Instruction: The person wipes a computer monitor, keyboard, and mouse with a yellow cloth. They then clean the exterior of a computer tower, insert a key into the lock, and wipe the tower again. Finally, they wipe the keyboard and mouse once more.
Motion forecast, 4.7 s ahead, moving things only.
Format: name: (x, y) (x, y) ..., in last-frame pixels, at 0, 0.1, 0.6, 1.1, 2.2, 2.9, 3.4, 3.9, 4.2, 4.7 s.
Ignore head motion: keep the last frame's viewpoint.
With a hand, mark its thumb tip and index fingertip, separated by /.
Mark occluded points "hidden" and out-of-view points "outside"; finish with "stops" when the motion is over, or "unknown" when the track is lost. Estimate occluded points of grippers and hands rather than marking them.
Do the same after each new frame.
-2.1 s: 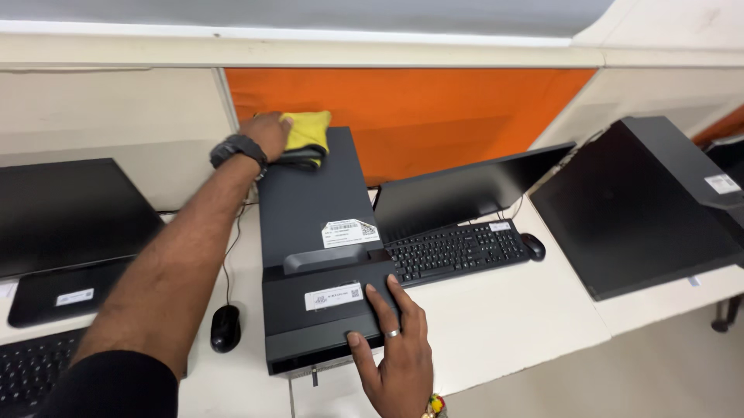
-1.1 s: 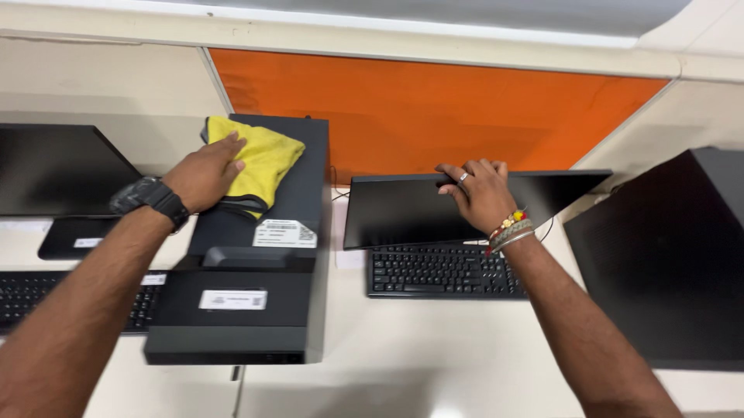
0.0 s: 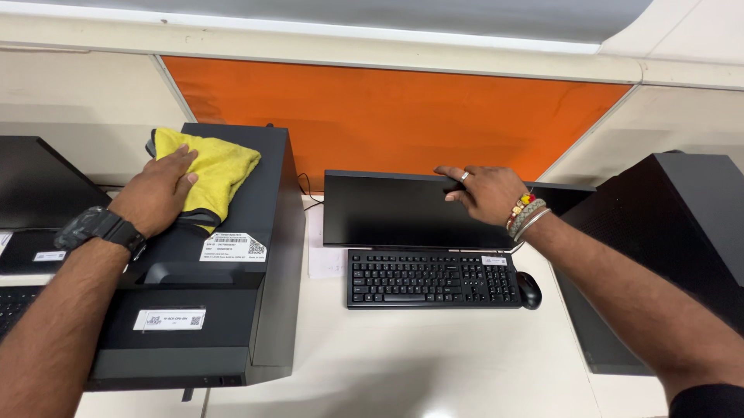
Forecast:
yellow cloth with grey backing: (209, 174) (209, 174) (208, 176) (203, 178) (435, 339) (379, 267) (294, 270) (304, 296) (307, 185) (305, 299)
black flat-screen monitor: (448, 212) (446, 213) (447, 222) (465, 211) stops
black keyboard with white sticker: (432, 280) (432, 280) (443, 284) (454, 281) stops
left hand: (193, 177)/(193, 152) (193, 177)/(193, 152) (193, 176)/(194, 152) (183, 169)/(181, 163) (378, 340)/(372, 271) (280, 160)/(264, 130) (287, 151)/(276, 124) (293, 154)/(284, 126) (290, 154)/(282, 127) (288, 155)/(278, 126)
right hand: (444, 196)/(440, 168) (443, 196)/(437, 169) (452, 207)/(445, 180) (452, 192)/(452, 162) (468, 305)/(439, 293) (389, 266)/(374, 246) (304, 282)/(305, 246) (311, 278)/(313, 258) (315, 180)/(309, 167) (311, 280)/(302, 277)

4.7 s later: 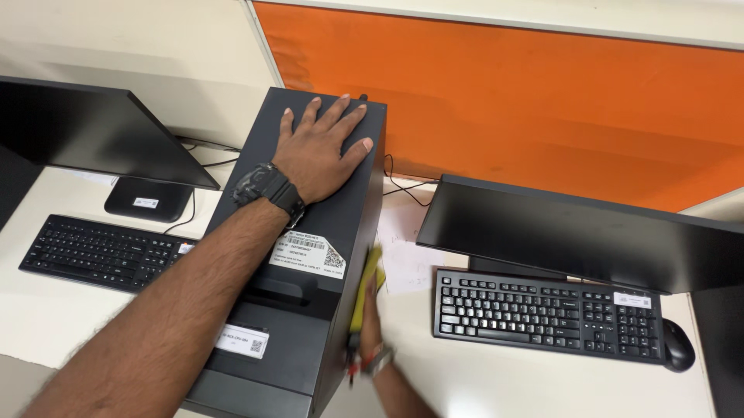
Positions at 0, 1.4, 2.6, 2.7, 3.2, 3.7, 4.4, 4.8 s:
yellow cloth with grey backing: (365, 296) (371, 316) (381, 246) (375, 288) (373, 179) (360, 254) (334, 404) (325, 392)
left hand: (366, 146)/(359, 108) (373, 134)/(374, 101) unknown
right hand: (373, 280)/(365, 271) (375, 313)/(369, 290) (386, 258)/(376, 239) (383, 280)/(379, 264) (386, 193)/(396, 151) (380, 316)/(365, 308) outside/(343, 395) (327, 385)/(359, 394)

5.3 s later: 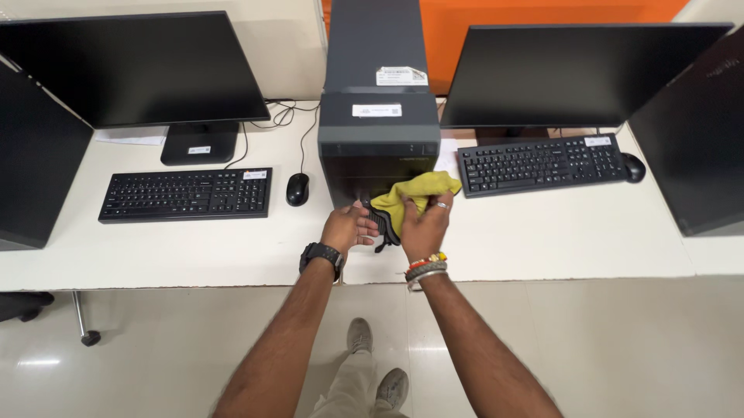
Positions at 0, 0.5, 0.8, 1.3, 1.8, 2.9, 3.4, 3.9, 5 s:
yellow cloth with grey backing: (410, 200) (392, 179) (351, 187) (327, 195) (387, 181) (411, 185) (388, 177) (356, 181) (365, 180)
left hand: (363, 211)/(369, 220) (336, 147)/(345, 150) (386, 88)/(387, 82) (391, 91)/(388, 90) (389, 100)/(386, 97) (388, 103)/(386, 98) (388, 104)/(387, 96) (389, 103)/(390, 93) (387, 98)/(387, 88)
right hand: (407, 196)/(429, 184) (379, 180)/(402, 170) (349, 188)/(369, 177) (350, 187)/(369, 185) (396, 175)/(412, 169) (408, 181)/(421, 174) (401, 182)/(413, 174) (379, 181)/(388, 171) (369, 177)/(381, 172)

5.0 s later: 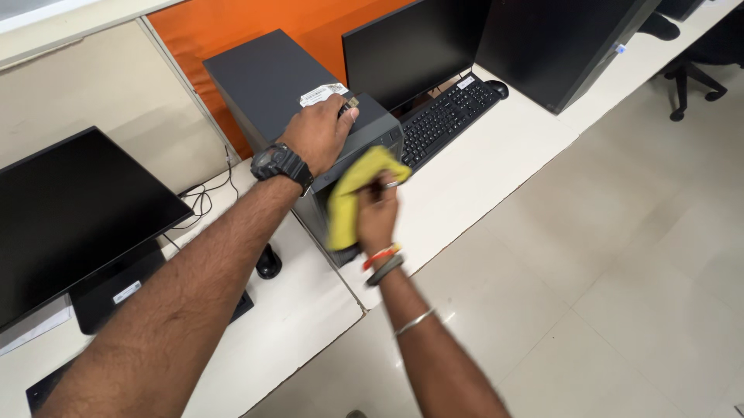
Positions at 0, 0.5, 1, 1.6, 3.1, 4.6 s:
yellow cloth with grey backing: (358, 193) (379, 203) (379, 220) (371, 225) (365, 146) (398, 117)
left hand: (353, 110)/(340, 107) (351, 111)/(338, 106) (354, 114)/(342, 106) (354, 115)/(342, 111) (342, 113)/(334, 112) (351, 126)/(341, 109)
right hand: (360, 188)/(368, 177) (378, 188)/(388, 182) (378, 204)/(388, 195) (378, 212)/(387, 207) (355, 163)/(368, 141) (407, 125)/(399, 97)

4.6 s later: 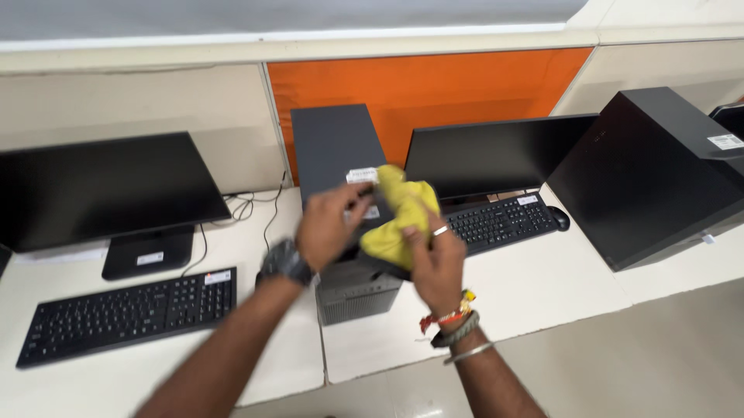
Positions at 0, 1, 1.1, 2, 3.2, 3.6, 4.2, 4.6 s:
yellow cloth with grey backing: (402, 218) (465, 209) (488, 151) (363, 201) (368, 196) (367, 195) (369, 194) (357, 194)
small key-like USB drive: (365, 189) (391, 266) (373, 284) (383, 231) (348, 280) (347, 281) stops
left hand: (366, 205)/(366, 188) (394, 271)/(389, 265) (376, 288)/(373, 284) (380, 242)/(383, 234) (382, 187)/(374, 164) (380, 188)/(373, 165) (380, 188)/(373, 166) (367, 191)/(371, 167)
right hand: (407, 228)/(413, 201) (485, 194)/(467, 183) (507, 154)/(484, 138) (390, 235)/(382, 225) (346, 288)/(350, 282) (346, 286)/(350, 283) (349, 287)/(351, 280) (347, 293)/(345, 286)

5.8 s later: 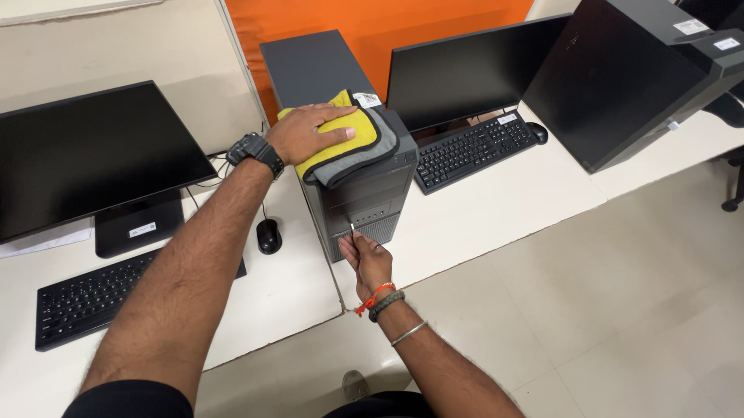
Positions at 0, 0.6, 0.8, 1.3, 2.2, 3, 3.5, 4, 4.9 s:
yellow cloth with grey backing: (343, 139) (344, 142) (343, 141) (343, 142) (342, 145) (355, 147) (469, 254) (464, 218) (451, 247)
left hand: (352, 133)/(351, 111) (352, 134)/(351, 113) (351, 133)/(351, 113) (350, 134)/(350, 114) (350, 136)/(350, 116) (380, 184)/(360, 118) (467, 252)/(460, 227) (487, 250)/(486, 209) (408, 237)/(392, 225)
right hand: (360, 236)/(352, 237) (358, 234)/(352, 236) (358, 233)/(352, 237) (351, 239)/(356, 234) (349, 240)/(354, 234) (413, 267)/(420, 265) (485, 265)/(454, 269) (514, 210)/(480, 220) (445, 265)/(435, 250)

